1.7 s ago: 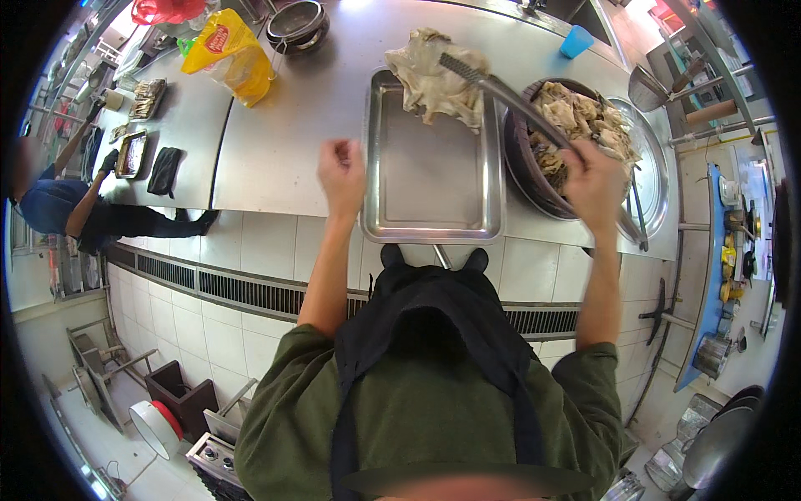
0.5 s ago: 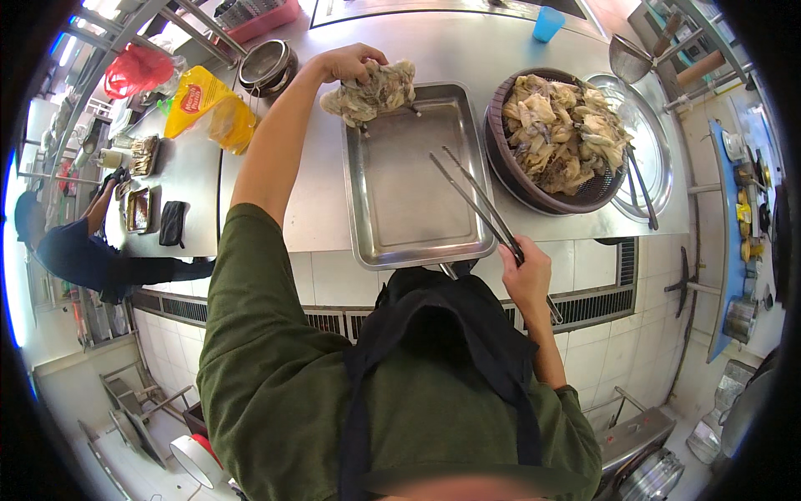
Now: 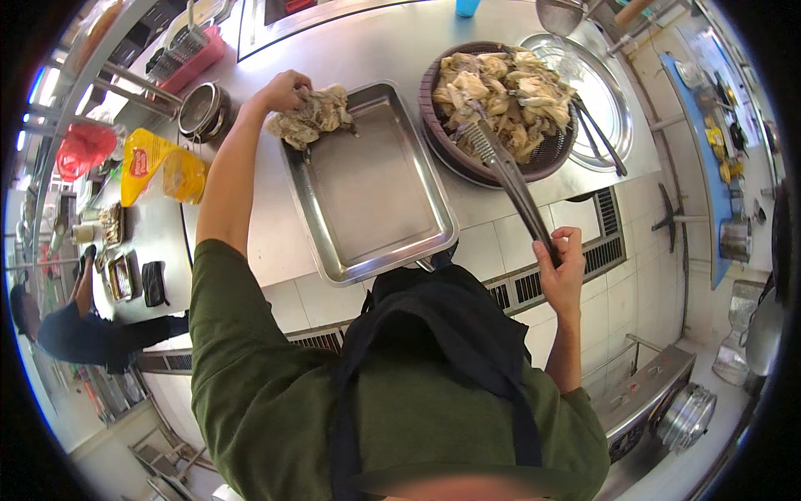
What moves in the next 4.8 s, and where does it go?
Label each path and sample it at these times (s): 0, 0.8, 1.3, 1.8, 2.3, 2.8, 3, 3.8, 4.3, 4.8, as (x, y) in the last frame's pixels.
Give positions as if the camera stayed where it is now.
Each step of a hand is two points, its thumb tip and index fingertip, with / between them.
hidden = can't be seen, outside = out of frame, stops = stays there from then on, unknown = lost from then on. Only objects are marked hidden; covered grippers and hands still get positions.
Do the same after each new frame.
long metal tongs: (517, 190) (604, 172) (605, 145) (585, 121) (568, 57) (411, 66) (406, 52) (518, 44) (566, 101) (537, 93)
pale cooked chicken: hidden hidden (532, 80) (537, 78) (495, 13) (350, 109) (348, 103) stops
left hand: (298, 103)/(310, 92) (294, 101)/(300, 83) (292, 105)/(295, 83) (292, 107)/(295, 84) (291, 94)/(277, 66) (348, 165)/(330, 138) (372, 164)/(357, 131) (374, 158)/(363, 124) (373, 168)/(362, 138) (355, 189)/(340, 164)
right hand: (539, 242)/(553, 238) (617, 191)/(614, 206) (621, 148)/(621, 163) (599, 138)/(598, 145) (614, 96)/(609, 95) (438, 59)/(431, 50) (423, 47)/(417, 38) (555, 62)/(577, 70) (598, 113)/(618, 143) (556, 102)/(567, 113)

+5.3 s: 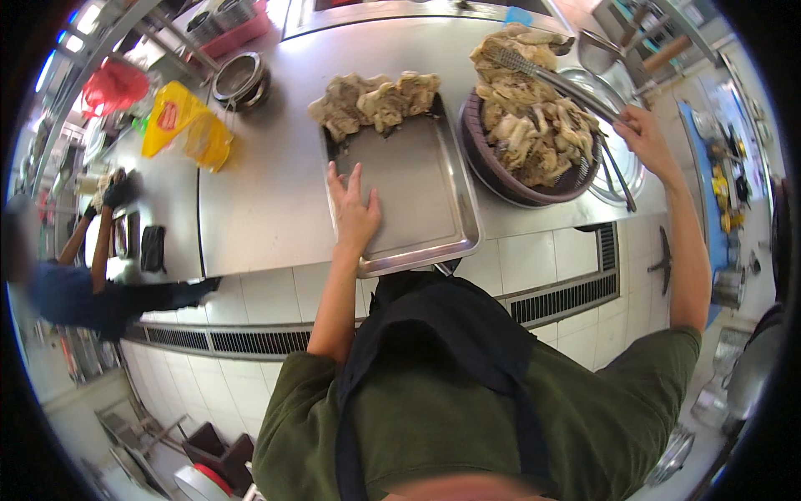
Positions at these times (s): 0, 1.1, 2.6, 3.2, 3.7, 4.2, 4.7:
long metal tongs: (569, 89) (390, 56) (573, 110) (478, 88) (453, 61) (594, 94) (613, 223)
pale cooked chicken: (516, 63) (353, 113) (351, 111) (342, 109) stops
pale cooked chicken: hidden hidden (515, 107) (412, 113) (403, 108) (411, 114) (411, 114)
left hand: (373, 191)/(358, 166) (383, 167)/(374, 133) (362, 149)/(366, 132) (368, 144)/(358, 133) (366, 144)/(383, 126) stops
right hand: (614, 123)/(621, 128) (413, 44)/(400, 18) (613, 129)/(620, 132) (522, 86)/(524, 72) (480, 51)/(480, 34) (629, 127)/(644, 127) (631, 244)/(628, 261)

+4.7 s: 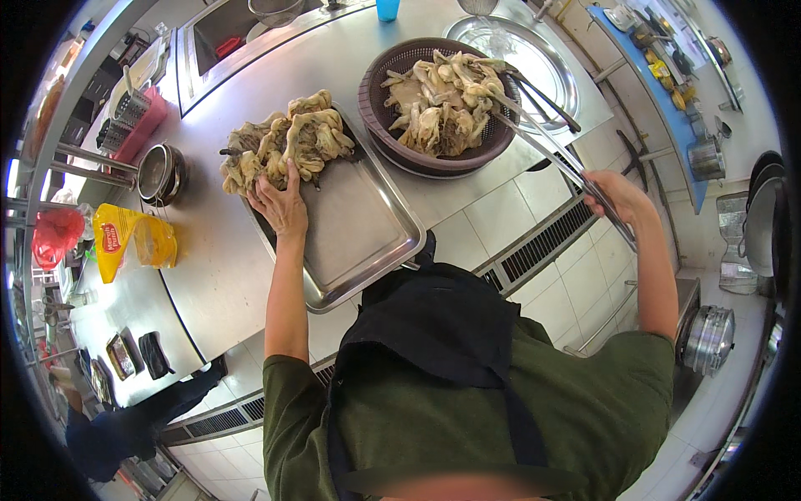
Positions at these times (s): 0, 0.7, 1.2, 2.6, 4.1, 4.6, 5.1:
long metal tongs: (557, 155) (542, 122) (482, 92) (531, 76) (524, 78) (427, 167) (351, 116)
pale cooked chicken: (478, 78) (474, 72) (391, 87) (321, 145) stops
pale cooked chicken: hidden hidden hidden (465, 87) (456, 59) (344, 220) (298, 186)
left hand: (285, 185)/(291, 160) (285, 186)/(291, 159) (288, 185)/(294, 159) (316, 188)/(291, 160) (314, 187)/(280, 174) (312, 185)/(277, 162) (261, 181)/(254, 158)
right hand: (584, 169)/(587, 186) (551, 138)/(550, 146) (544, 103)/(543, 94) (580, 94)/(591, 88) (588, 117)/(594, 123) (472, 149)/(474, 142) (388, 101)/(373, 94)

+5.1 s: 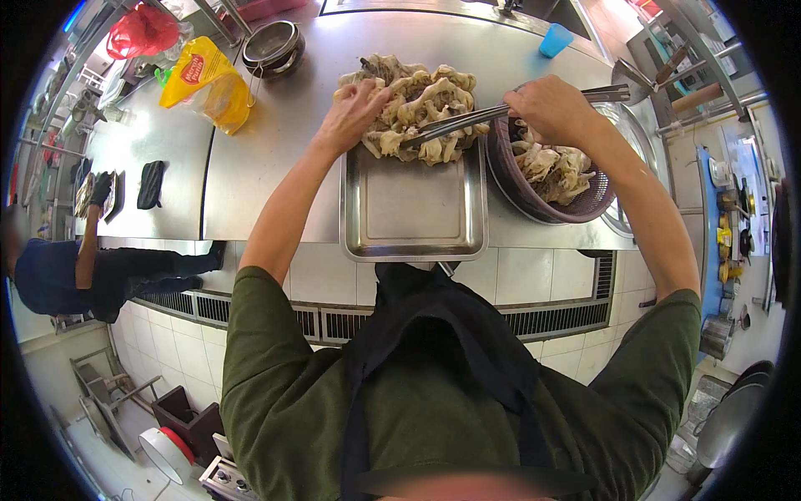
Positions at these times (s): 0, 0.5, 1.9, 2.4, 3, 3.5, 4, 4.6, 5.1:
long metal tongs: (494, 113) (461, 95) (531, 180) (581, 202) (583, 168) (575, 154) (599, 164) (625, 189) (642, 164)
pale cooked chicken: (413, 138) (393, 134) (403, 127) stops
pale cooked chicken: hidden hidden (573, 141) (573, 141) (573, 141) (567, 136) (579, 147) (599, 160) (586, 119)
left hand: (371, 113)/(381, 89) (415, 170)/(391, 142) (408, 156)/(386, 134) stops
right hand: (531, 122)/(525, 108) (493, 92)/(495, 83) (548, 206)/(549, 186) (604, 253)/(614, 255) (576, 200)/(593, 203) (563, 183)/(576, 184) (589, 185)/(605, 189) (623, 215)/(618, 227) (649, 224)/(646, 234)

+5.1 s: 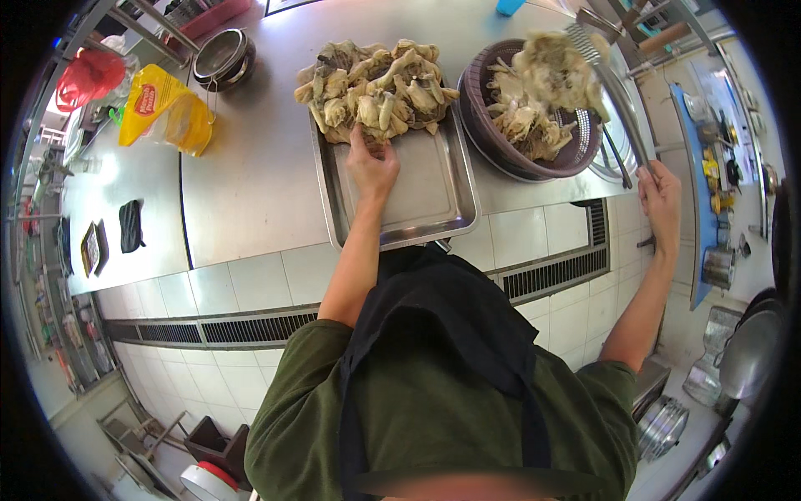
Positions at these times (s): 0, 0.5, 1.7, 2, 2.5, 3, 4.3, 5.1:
long metal tongs: (623, 110) (488, 97) (612, 130) (605, 128) (612, 132) (503, 107) (457, 104) (536, 72)
pale cooked chicken: (561, 73) (417, 117) (416, 115) (416, 115) (416, 115) hidden hidden hidden
pale cooked chicken: hidden hidden (529, 131) (534, 131) (541, 123) (393, 108) (391, 135) (414, 122)
left hand: (386, 140)/(360, 122) (394, 144)/(357, 123) (397, 143)/(356, 122) (398, 144)/(355, 123) (401, 144)/(361, 124) (402, 141)/(364, 127) (322, 114)/(320, 108) (383, 162)/(371, 147)
right hand: (640, 169)/(638, 179) (530, 103)/(529, 96) (637, 139)/(644, 130) (637, 138)/(642, 125) (657, 148)/(657, 140) (559, 127)/(558, 119) (481, 107)/(480, 98) (580, 96)/(586, 77)

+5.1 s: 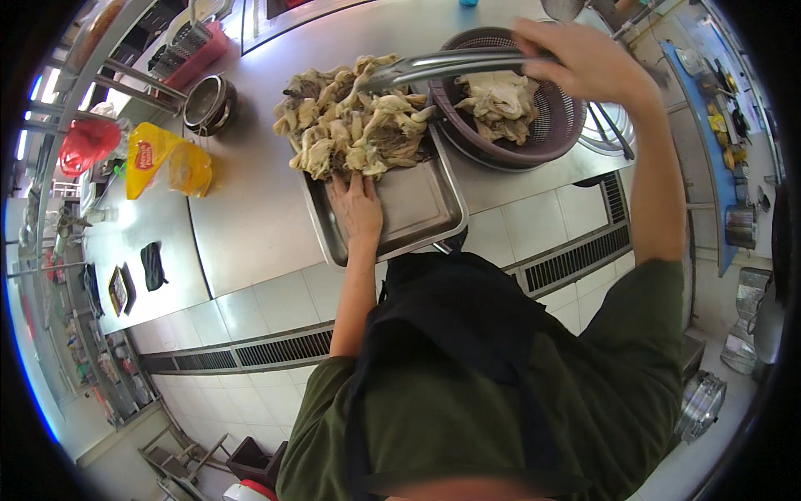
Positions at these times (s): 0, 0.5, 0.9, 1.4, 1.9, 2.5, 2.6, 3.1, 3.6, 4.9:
long metal tongs: (482, 60) (595, 131) (591, 118) (572, 101) (592, 77) (491, 114) (486, 104) (520, 88) (591, 136) (574, 127)
pale cooked chicken: (498, 96) (498, 96) (493, 83) (490, 82) (493, 45) (389, 147) (384, 146) (394, 152) stops
pale cooked chicken: hidden hidden hidden hidden (498, 103) (498, 103) (498, 103) (498, 103) (498, 103) (479, 98)
left hand: (368, 178)/(355, 165) (366, 179)/(345, 175) (367, 179)/(345, 175) (367, 180)/(345, 177) (368, 179)/(346, 174) (354, 184)/(338, 171) (358, 187)/(337, 170) (384, 186)/(337, 172) (385, 186)/(337, 172) (388, 186)/(359, 178)
right hand: (534, 74)/(537, 52) (622, 153)/(623, 143) (620, 136)/(622, 130) (603, 115)/(595, 102) (648, 114)/(645, 105) (532, 113)/(531, 105) (523, 101)/(525, 95) (560, 87)/(555, 63) (618, 154)/(614, 139) (633, 183)/(631, 174)

